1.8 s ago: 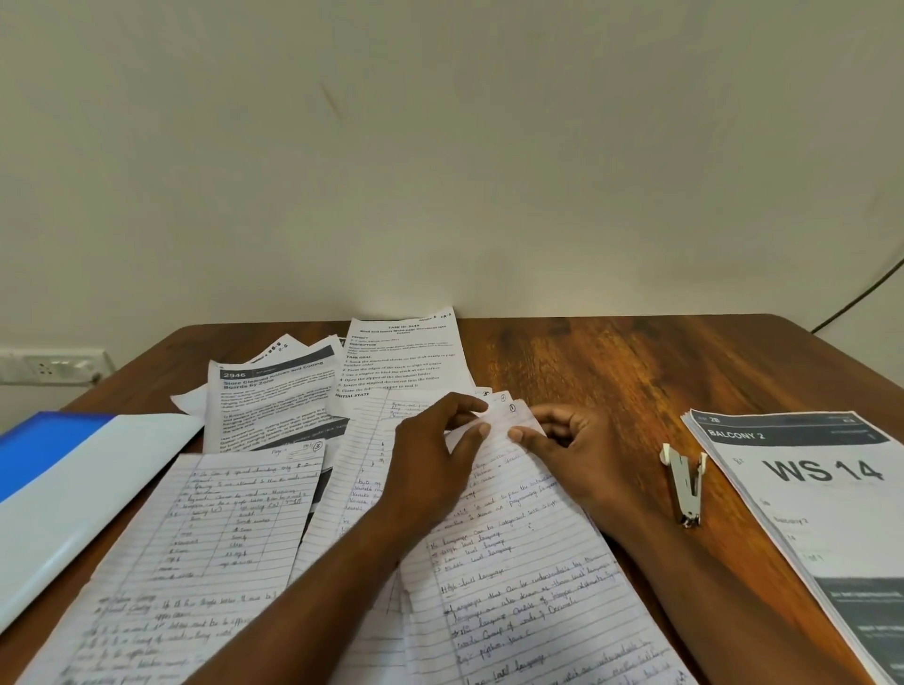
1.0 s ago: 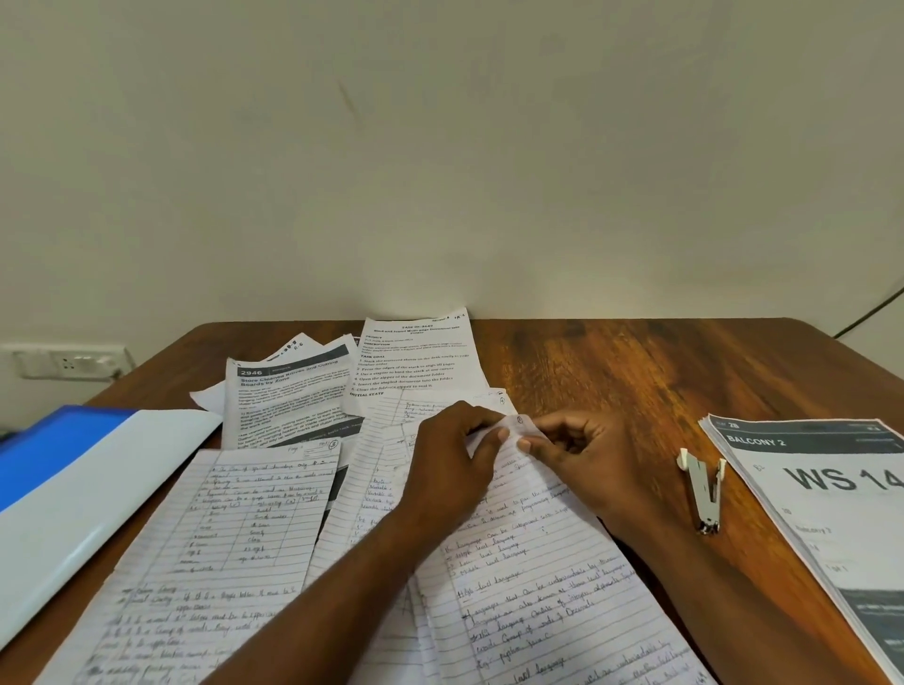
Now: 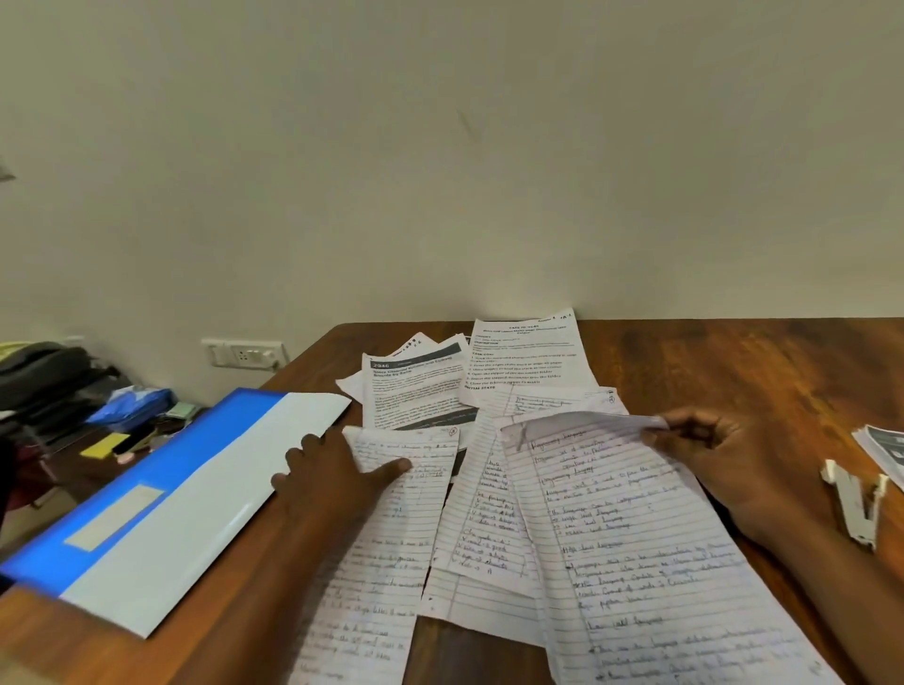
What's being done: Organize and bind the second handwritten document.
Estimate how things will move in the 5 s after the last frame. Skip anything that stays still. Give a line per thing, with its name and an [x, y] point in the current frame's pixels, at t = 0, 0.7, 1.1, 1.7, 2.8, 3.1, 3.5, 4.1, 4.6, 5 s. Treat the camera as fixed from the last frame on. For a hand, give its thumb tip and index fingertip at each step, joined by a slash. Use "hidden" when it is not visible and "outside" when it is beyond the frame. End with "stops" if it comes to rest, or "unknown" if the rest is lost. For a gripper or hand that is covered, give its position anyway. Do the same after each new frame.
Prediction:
stack of handwritten lined pages: [636, 544] [640, 555] [656, 531] [650, 519] [643, 525] [639, 515] [625, 508] [615, 501] stops
handwritten lined sheet with word columns: [381, 551] [412, 490] [442, 473] [514, 477] [526, 496] [531, 496] hidden hidden hidden hidden
left hand: [412, 460]/[340, 434] [389, 380]/[367, 367] [412, 359]/[401, 348] [509, 382]/[506, 368] [549, 400]/[547, 382] [552, 409]/[560, 400] [563, 428]/[563, 411] [551, 421]/[546, 400] [575, 429]/[556, 403] [563, 429]/[553, 404]
right hand: [652, 443]/[648, 424] [660, 448]/[649, 429] [675, 429]/[667, 411] [681, 422]/[668, 407] [667, 422]/[671, 408] [670, 417]/[680, 403] [663, 414]/[674, 400] [661, 415]/[665, 405] [663, 413]/[670, 408] [646, 417]/[658, 398]

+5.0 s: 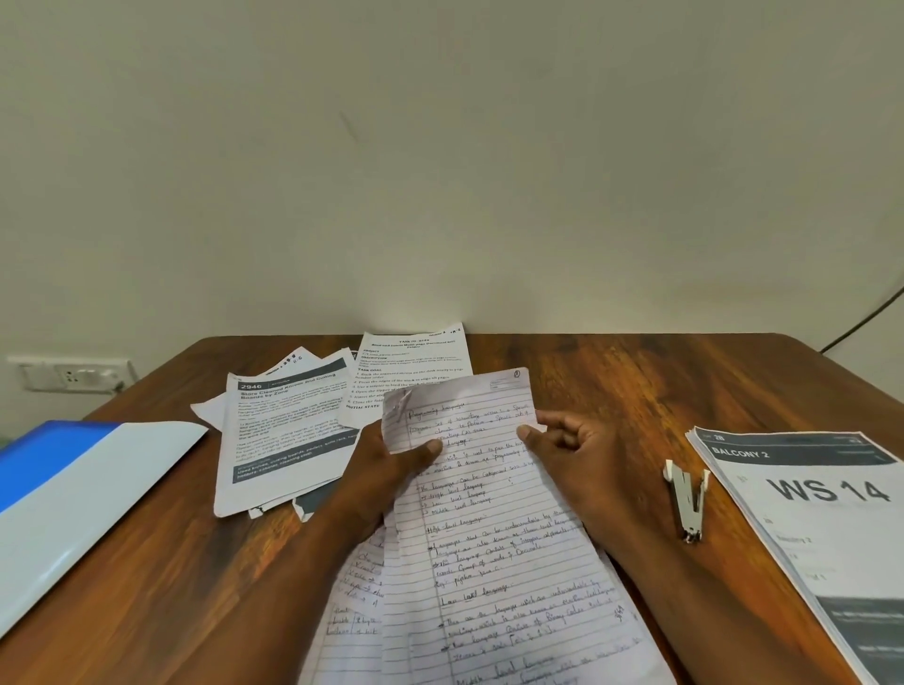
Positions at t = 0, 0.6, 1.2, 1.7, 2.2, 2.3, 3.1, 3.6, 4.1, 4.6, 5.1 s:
stack of handwritten lined pages: [494, 518] [482, 521] [476, 557] [466, 567] stops
handwritten lined sheet: [367, 558] [367, 558] [367, 558] [556, 511] [548, 508] [550, 509] [570, 555] stops
left hand: [442, 448]/[435, 422] [437, 454]/[430, 415] [456, 431]/[458, 407] [459, 445]/[463, 465] [450, 454]/[454, 466] [452, 452]/[457, 465] [449, 453]/[462, 463] [458, 450]/[472, 455] [460, 449]/[473, 434] [473, 454]/[475, 446] [471, 450]/[464, 427]
right hand: [521, 430]/[532, 411] [529, 428]/[526, 425] [502, 458]/[502, 449] [538, 446]/[546, 415] [519, 453]/[537, 412] [524, 447]/[535, 417] [532, 430]/[535, 416] [515, 436]/[514, 434] [507, 449]/[505, 443] [502, 457]/[504, 447] [502, 459]/[507, 449]

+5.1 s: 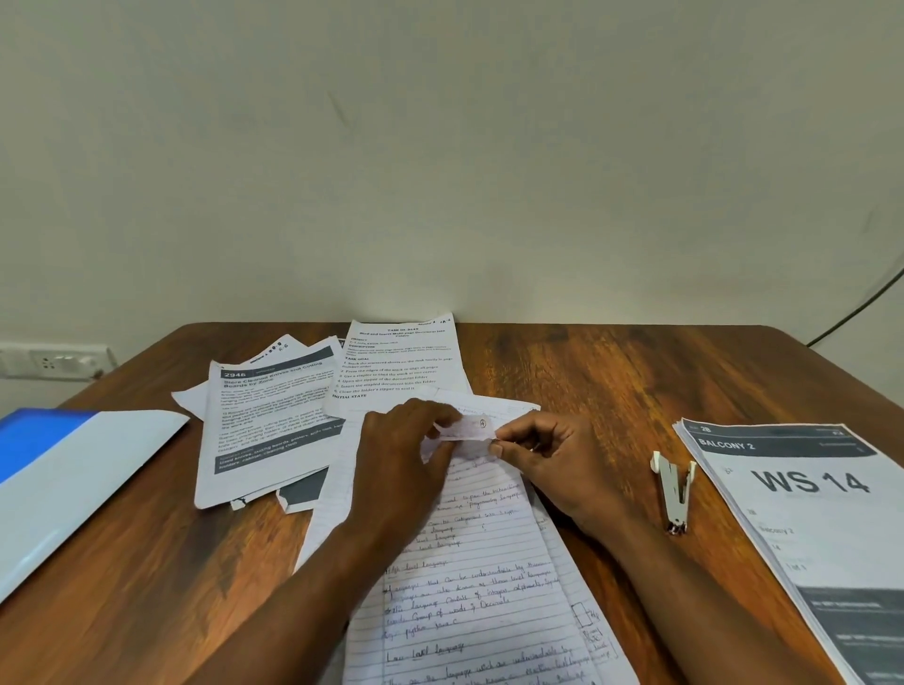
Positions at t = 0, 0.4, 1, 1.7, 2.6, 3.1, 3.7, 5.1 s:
stack of handwritten lined pages: [458, 558] [458, 556] [515, 533] [485, 500] [383, 499] [377, 503] [377, 503] [453, 506]
handwritten lined sheet: [557, 548] [557, 548] [557, 548] [557, 548] [490, 485] [497, 486] [499, 497] hidden
left hand: [460, 440]/[453, 417] [454, 427]/[450, 414] [434, 435]/[426, 409] [448, 445]/[446, 420] [363, 430]/[364, 412] [359, 432]/[363, 415] [362, 430]/[364, 410] [431, 424]/[425, 404]
right hand: [492, 450]/[496, 439] [495, 444]/[501, 432] [538, 413]/[544, 405] [507, 427]/[500, 415] [514, 436]/[540, 394] [546, 425]/[557, 383] [557, 422]/[562, 388] [521, 418]/[520, 404]

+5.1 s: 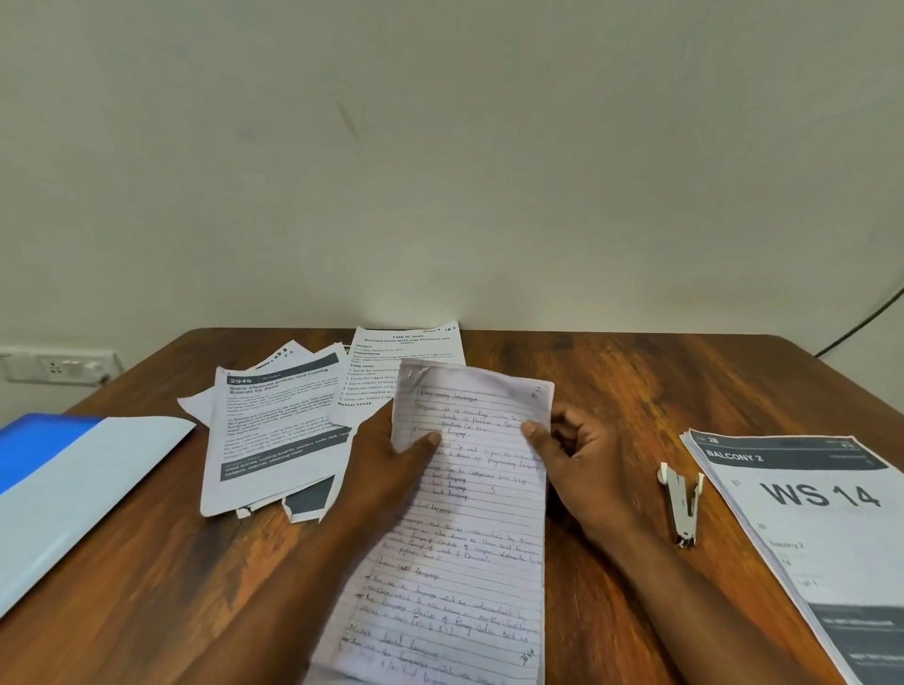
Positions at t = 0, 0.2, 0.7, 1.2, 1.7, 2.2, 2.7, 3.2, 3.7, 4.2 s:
stack of handwritten lined pages: [459, 516] [471, 516] [494, 503] [496, 518] [477, 496] [351, 508] [355, 515] stops
handwritten lined sheet with a table: [339, 643] [339, 643] [339, 643] [339, 643] [339, 643] [464, 552] [476, 550] [495, 568] [515, 572] [517, 573]
left hand: [438, 433]/[432, 412] [444, 438]/[415, 401] [458, 452]/[460, 435] [454, 459]/[459, 429] [422, 430]/[423, 410] [327, 432]/[331, 413] [325, 447]/[332, 425] [325, 446]/[334, 424] stops
right hand: [527, 428]/[526, 414] [543, 421]/[542, 401] [562, 415]/[564, 394] [549, 419]/[549, 408] [518, 439]/[511, 430] [477, 486]/[472, 481] [484, 462]/[507, 478] [472, 478]/[489, 472] [493, 464]/[534, 405] [491, 470]/[526, 415]

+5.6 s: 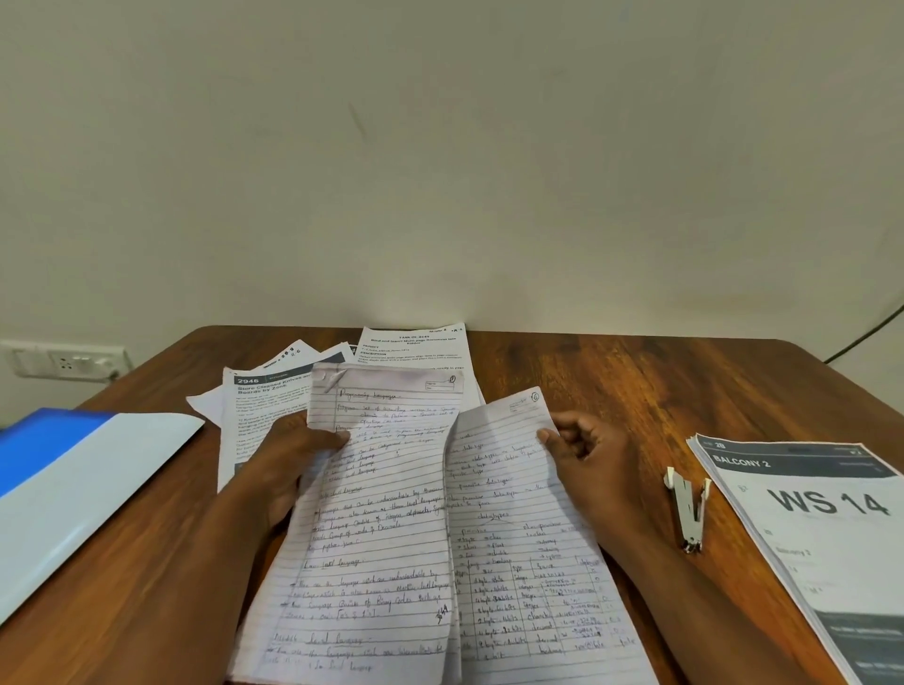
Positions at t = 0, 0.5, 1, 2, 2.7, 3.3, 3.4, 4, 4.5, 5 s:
stack of handwritten lined pages: [367, 516] [473, 518] [483, 518] [492, 513] [510, 479] [503, 472] [506, 470] [504, 473] [509, 482] [507, 430]
handwritten lined sheet with a table: [525, 544] [575, 521] [576, 520] hidden hidden hidden hidden hidden hidden hidden
left hand: [346, 444]/[356, 425] [429, 438]/[441, 423] [438, 433]/[447, 417] [441, 434]/[446, 416] [478, 458]/[456, 427] [479, 471]/[467, 446] [486, 483]/[472, 449] [480, 484]/[473, 449] [468, 458]/[460, 439] [476, 407]/[468, 409]
right hand: [540, 436]/[542, 420] [575, 415]/[570, 410] [576, 414]/[565, 407] [532, 433]/[526, 420] [562, 417]/[544, 415] [518, 447]/[528, 429] [531, 449]/[535, 429] [528, 450]/[536, 435] [532, 457]/[548, 441] [526, 421]/[549, 402]

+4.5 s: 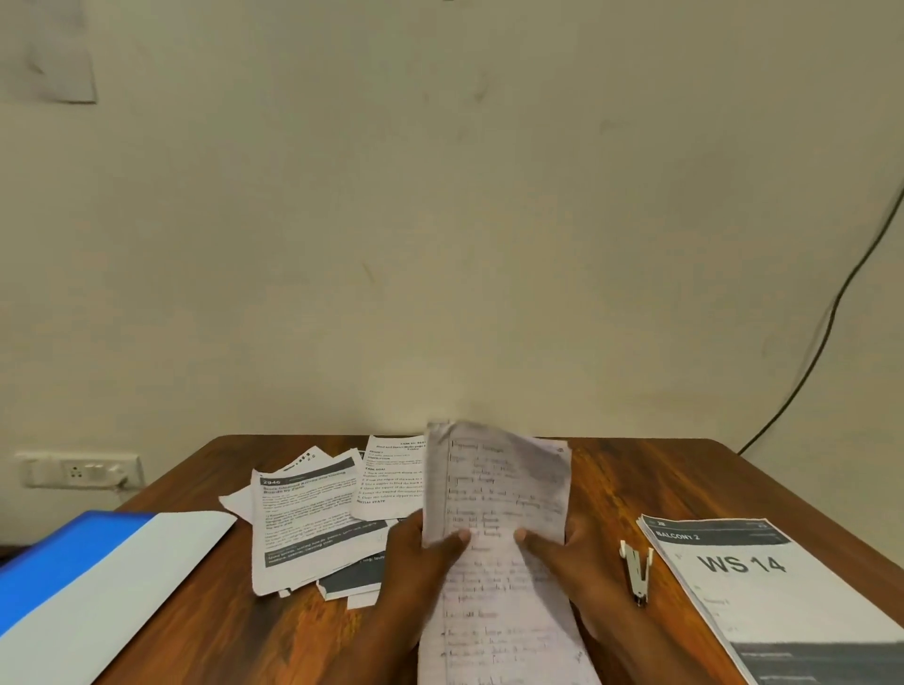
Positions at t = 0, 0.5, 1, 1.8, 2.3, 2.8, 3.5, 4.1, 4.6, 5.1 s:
stack of handwritten lined pages: [499, 554] [495, 510] [503, 512] [498, 550] [501, 584] [503, 609] [504, 625] [508, 619] [420, 540] [429, 523]
left hand: [468, 535]/[461, 522] [474, 494]/[469, 496] [467, 529]/[466, 521] [467, 565]/[467, 556] [471, 579]/[458, 564] [476, 609]/[451, 582] [469, 652]/[472, 637] [472, 644]/[472, 631] [418, 563]/[402, 550] [423, 546]/[412, 530]
right hand: [514, 533]/[525, 520] [508, 503]/[522, 489] [515, 528]/[525, 510] [639, 428]/[616, 416] [610, 480]/[609, 456] [631, 482]/[620, 470] [595, 449]/[593, 429] [593, 439]/[599, 429] [524, 549]/[515, 551] [528, 564]/[517, 545]

